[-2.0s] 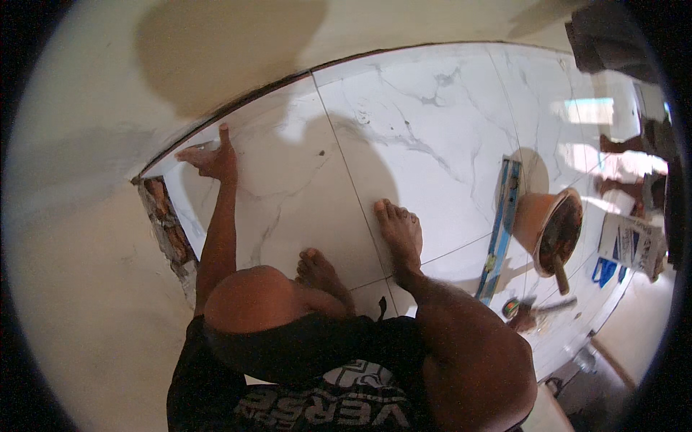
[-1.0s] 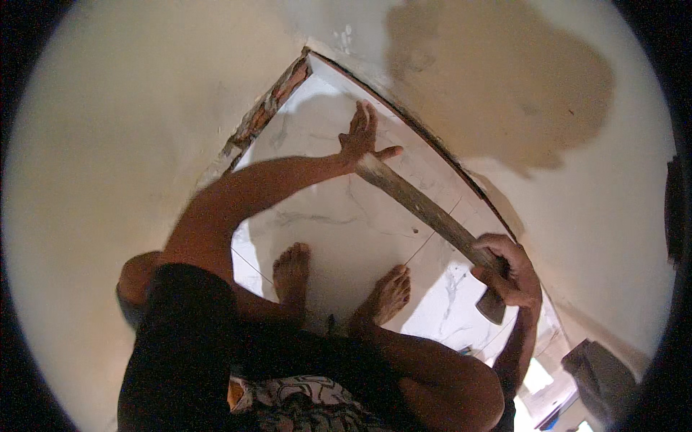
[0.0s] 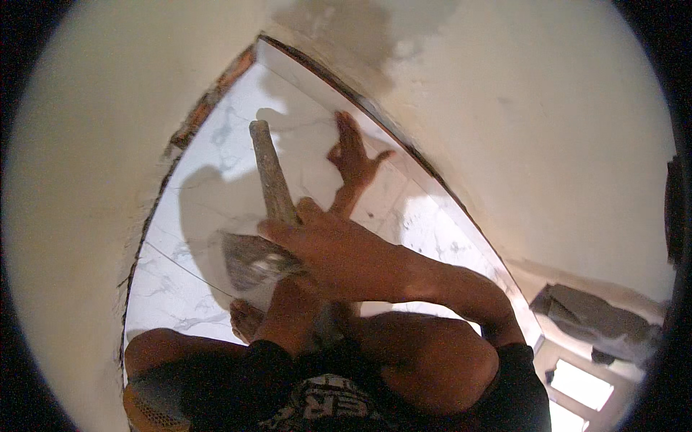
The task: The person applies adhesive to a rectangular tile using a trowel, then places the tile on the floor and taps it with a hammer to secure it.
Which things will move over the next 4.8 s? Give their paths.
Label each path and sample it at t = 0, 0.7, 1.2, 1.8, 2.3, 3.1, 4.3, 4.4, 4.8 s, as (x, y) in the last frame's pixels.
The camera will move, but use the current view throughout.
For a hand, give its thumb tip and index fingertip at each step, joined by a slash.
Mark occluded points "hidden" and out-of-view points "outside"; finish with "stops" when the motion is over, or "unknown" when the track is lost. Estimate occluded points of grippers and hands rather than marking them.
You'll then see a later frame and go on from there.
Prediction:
hammer with wooden handle: (277, 200) (237, 208) (249, 174) (268, 171) (287, 163) (291, 169) (275, 172) (281, 164) (280, 163)
left hand: (395, 155)/(346, 117) (395, 150)/(345, 114) (394, 151)/(349, 121) (397, 151)/(353, 121) (399, 151)/(353, 121) (399, 154)/(353, 123) stops
right hand: (298, 277)/(267, 235) (225, 267)/(227, 216) (226, 274)/(199, 203) (248, 255)/(226, 202) (254, 236)/(243, 187) (267, 241)/(259, 197) (255, 250)/(228, 207) (255, 238)/(237, 194) (248, 239)/(236, 193)

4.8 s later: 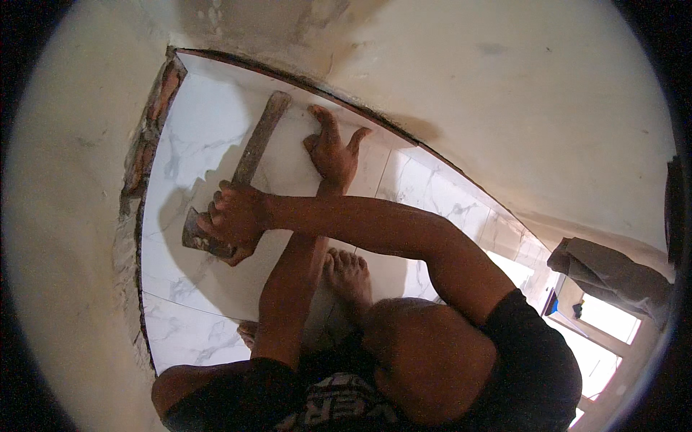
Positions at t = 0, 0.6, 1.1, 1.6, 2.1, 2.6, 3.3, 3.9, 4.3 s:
hammer with wooden handle: (244, 173) (242, 178) (339, 209) (349, 257) (462, 325) (409, 237) (364, 298) (347, 297) (348, 272)
left hand: (368, 130)/(318, 108) (366, 131)/(318, 108) (234, 153)/(229, 144) (210, 140)/(219, 120) (286, 126)/(288, 95) (332, 150)/(338, 110) (337, 149)/(341, 95) (287, 132)/(233, 86) (292, 114)/(225, 80)
right hand: (235, 262)/(209, 220) (241, 269)/(212, 227) (316, 364)/(282, 286) (357, 319)/(331, 277) (422, 354)/(396, 341) (373, 245)/(355, 235) (371, 328)/(371, 313) (349, 344)/(353, 309) (358, 302)/(340, 302)

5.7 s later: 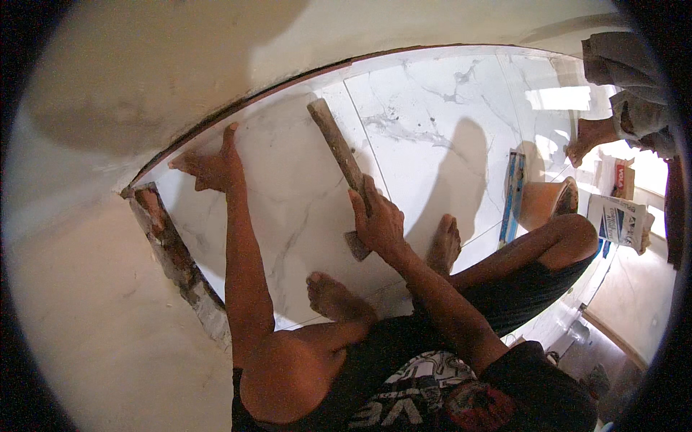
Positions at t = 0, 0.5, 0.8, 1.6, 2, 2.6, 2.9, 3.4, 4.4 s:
hammer with wooden handle: (350, 171) (352, 173) (355, 169) (345, 159) (343, 160) (337, 167) (341, 166) (340, 158) (302, 173)
left hand: (236, 125)/(177, 157) (232, 124)/(174, 161) (173, 150)/(159, 168) unknown
right hand: (351, 189)/(367, 170) (356, 199)/(370, 180) (359, 195)/(376, 178) (345, 180)/(362, 165) (343, 179)/(358, 166) (337, 181)/(352, 168) (339, 180)/(356, 169) (339, 176)/(355, 165) (305, 196)/(323, 178)

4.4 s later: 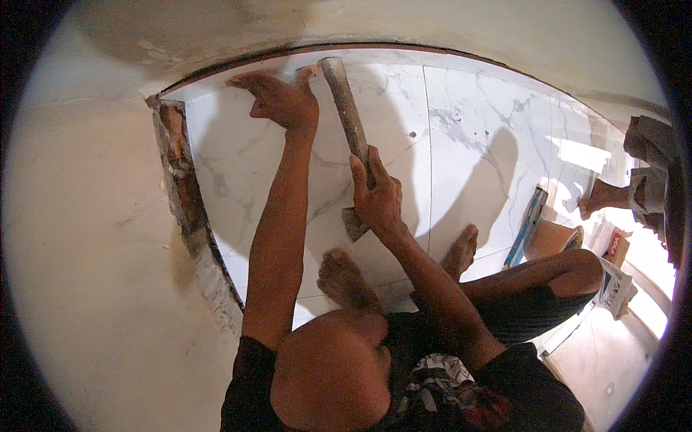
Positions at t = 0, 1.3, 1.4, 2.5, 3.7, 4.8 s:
hammer with wooden handle: (356, 140) (357, 143) (357, 143) (323, 167) (283, 100) (325, 102)
left hand: (312, 67)/(240, 74) (312, 66)/(235, 76) (312, 66)/(235, 76) (351, 76)/(283, 69) unknown
right hand: (355, 165)/(372, 153) (355, 167)/(371, 152) (356, 168)/(371, 153) (339, 197)/(346, 175) (312, 126)/(282, 98) (365, 126)/(340, 99)

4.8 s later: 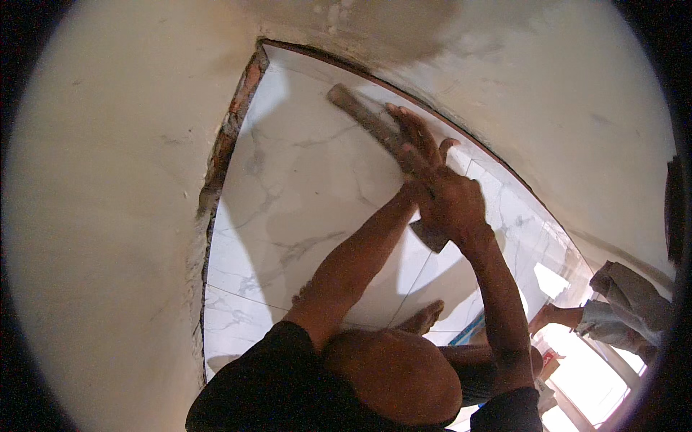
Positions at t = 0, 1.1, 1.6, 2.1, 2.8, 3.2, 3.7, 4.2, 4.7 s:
hammer with wooden handle: (398, 149) (385, 167) (390, 162) (386, 151) (389, 173) (471, 217) (445, 205) (460, 187) (469, 191)
right hand: (418, 186)/(411, 154) (414, 189)/(411, 154) (419, 187)/(414, 155) (409, 183)/(402, 152) (415, 211)/(415, 172) (474, 249)/(486, 215) (453, 239)/(455, 203) (461, 219)/(466, 185) (468, 225)/(472, 194)

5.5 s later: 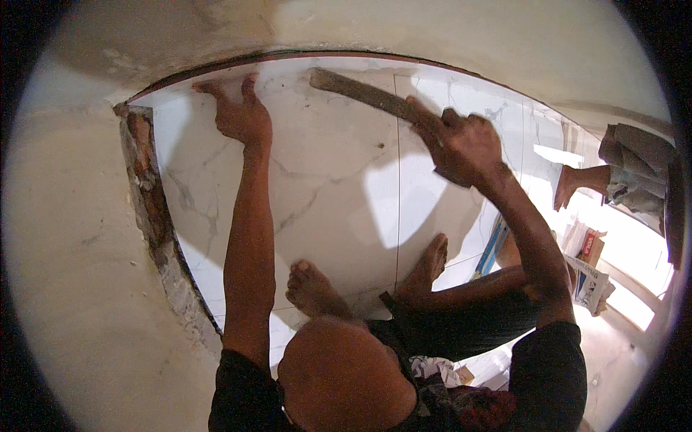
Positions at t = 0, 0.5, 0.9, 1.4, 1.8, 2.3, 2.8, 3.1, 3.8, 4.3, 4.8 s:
hammer with wooden handle: (398, 108) (401, 110) (388, 155) (377, 146) (377, 143) (381, 134) (386, 143) (384, 133) stops
left hand: (254, 75)/(194, 87) (254, 73)/(195, 86) (249, 75)/(186, 86) (176, 94)/(153, 88) (164, 93)/(154, 82) (157, 92)/(154, 82) (165, 111)/(160, 101) (175, 98)/(163, 112) (179, 78)/(162, 107) (158, 96)/(147, 116) (154, 102)/(136, 107)
right hand: (420, 139)/(409, 101) (423, 141)/(414, 103) (401, 174)/(393, 142) (379, 165)/(380, 134) (380, 164)/(382, 134) (387, 158)/(387, 127) (401, 166)/(401, 138) (406, 155)/(407, 129) (408, 119)/(412, 108) (380, 84)/(382, 58) (339, 94)/(371, 57)

